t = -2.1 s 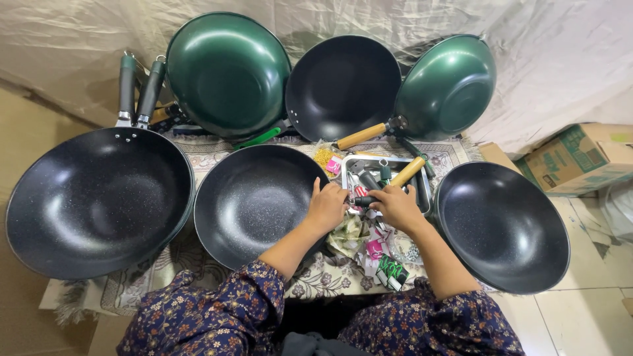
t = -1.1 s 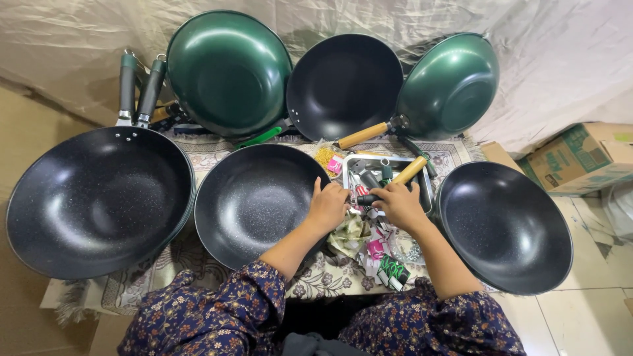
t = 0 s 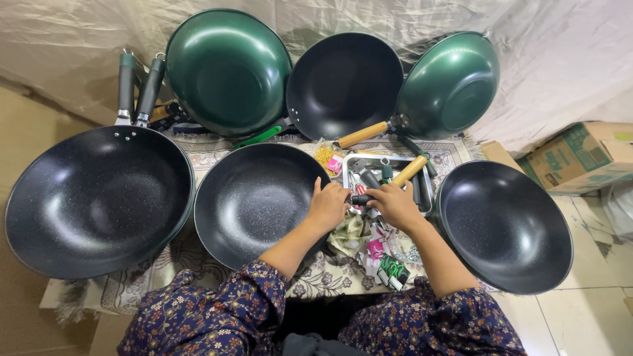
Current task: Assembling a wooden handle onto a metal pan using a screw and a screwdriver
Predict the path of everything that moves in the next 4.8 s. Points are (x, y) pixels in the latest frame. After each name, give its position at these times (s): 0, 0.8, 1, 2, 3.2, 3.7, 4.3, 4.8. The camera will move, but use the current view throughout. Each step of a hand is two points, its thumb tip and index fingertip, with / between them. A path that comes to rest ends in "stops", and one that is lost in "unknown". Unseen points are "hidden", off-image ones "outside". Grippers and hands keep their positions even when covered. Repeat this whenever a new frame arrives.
green end cap with long eye screw: (387, 171) (387, 171) (387, 171) (387, 171) (392, 166) (392, 151) (386, 181) (370, 209)
left hand: (349, 206)/(348, 194) (350, 205)/(352, 192) (355, 208)/(354, 192) (355, 206)/(356, 192) (397, 156)/(382, 159) (376, 142)/(379, 140) (373, 179)/(373, 165) (382, 193)/(385, 196)
right hand: (367, 203)/(367, 193) (360, 202)/(359, 193) (359, 202)/(359, 193) (389, 203)/(389, 191) (393, 177)/(397, 182) (411, 164)/(406, 164) (401, 176)/(396, 180) (380, 192)/(385, 192)

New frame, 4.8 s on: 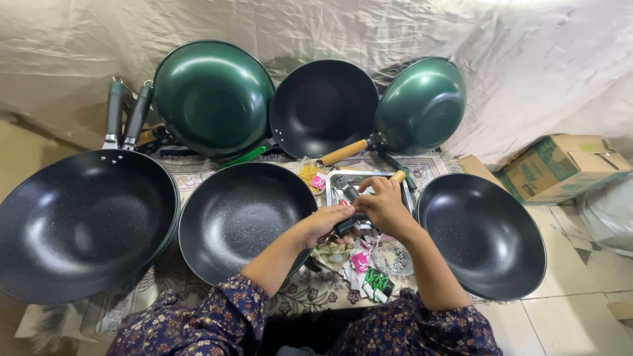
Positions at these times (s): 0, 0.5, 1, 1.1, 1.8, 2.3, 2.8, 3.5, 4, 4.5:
green end cap with long eye screw: (345, 224) (322, 201) (326, 196) (334, 193) (427, 198) (434, 207) (416, 207) (393, 212) stops
left hand: (355, 209)/(360, 212) (314, 183)/(325, 186) (316, 182)/(322, 183) (325, 183)/(330, 181) (354, 223)/(354, 196) (350, 219)/(348, 210) (350, 221)/(349, 212) (350, 220)/(348, 211) (351, 222)/(350, 212) (388, 226)/(385, 204)
right hand: (354, 208)/(359, 208) (341, 215)/(343, 211) (339, 206)/(338, 205) (348, 197)/(346, 196) (441, 190)/(438, 188) (452, 201)/(449, 199) (434, 200)/(431, 199) (414, 204)/(412, 204) (406, 206)/(402, 208) (402, 205)/(400, 205)

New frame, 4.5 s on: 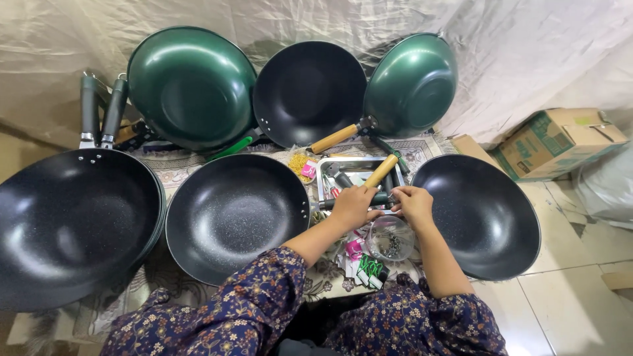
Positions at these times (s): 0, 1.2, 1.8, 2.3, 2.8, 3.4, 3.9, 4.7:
right hand: (394, 190)/(393, 191) (395, 204)/(391, 191) (392, 197)/(393, 192) (399, 200)/(391, 195) (395, 196)/(391, 191) (393, 192)/(391, 190) (392, 206)/(393, 190) (389, 207)/(390, 190)

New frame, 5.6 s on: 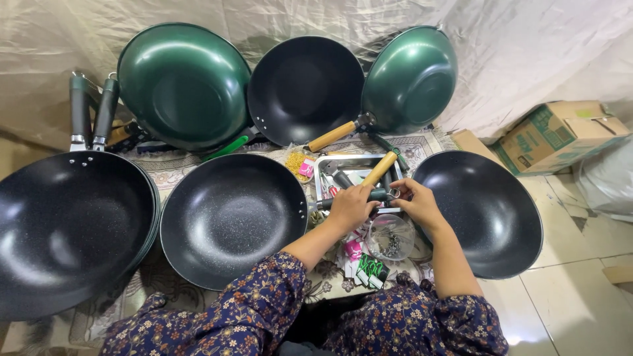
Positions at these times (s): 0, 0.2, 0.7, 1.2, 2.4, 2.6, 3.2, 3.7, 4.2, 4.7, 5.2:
right hand: (392, 204)/(391, 187) (395, 198)/(388, 190) (395, 188)/(389, 184) (393, 189)/(392, 187) (395, 188)/(390, 183) (387, 203)/(388, 189) (392, 189)/(391, 180) (393, 193)/(390, 192) (391, 203)/(391, 186) (392, 195)/(388, 188) (394, 189)/(388, 181)

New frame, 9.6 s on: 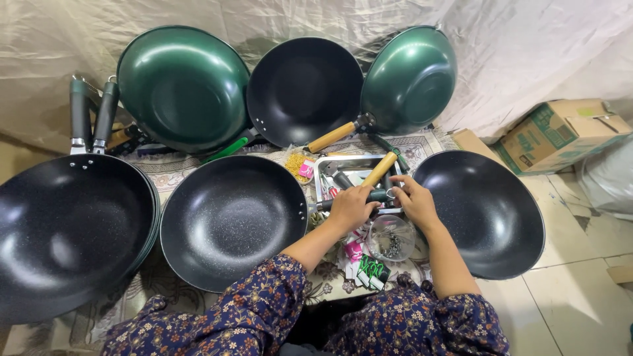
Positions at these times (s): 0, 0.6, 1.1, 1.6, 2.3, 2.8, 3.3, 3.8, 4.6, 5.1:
black handle grip: (347, 201) (347, 202) (348, 202) (347, 202) (360, 199) (350, 200) stops
left hand: (379, 204)/(372, 189) (379, 204)/(372, 190) (379, 205)/(372, 191) (379, 204)/(373, 190) (357, 209)/(354, 193) (338, 208)/(335, 192) (320, 210)/(323, 197) stops
right hand: (394, 190)/(388, 181) (391, 195)/(390, 192) (392, 193)/(388, 179) (395, 198)/(392, 190) (397, 191)/(392, 185) (398, 193)/(391, 183) (395, 191)/(390, 187) (394, 187)/(395, 178) (396, 203)/(389, 185) (393, 194)/(390, 185)

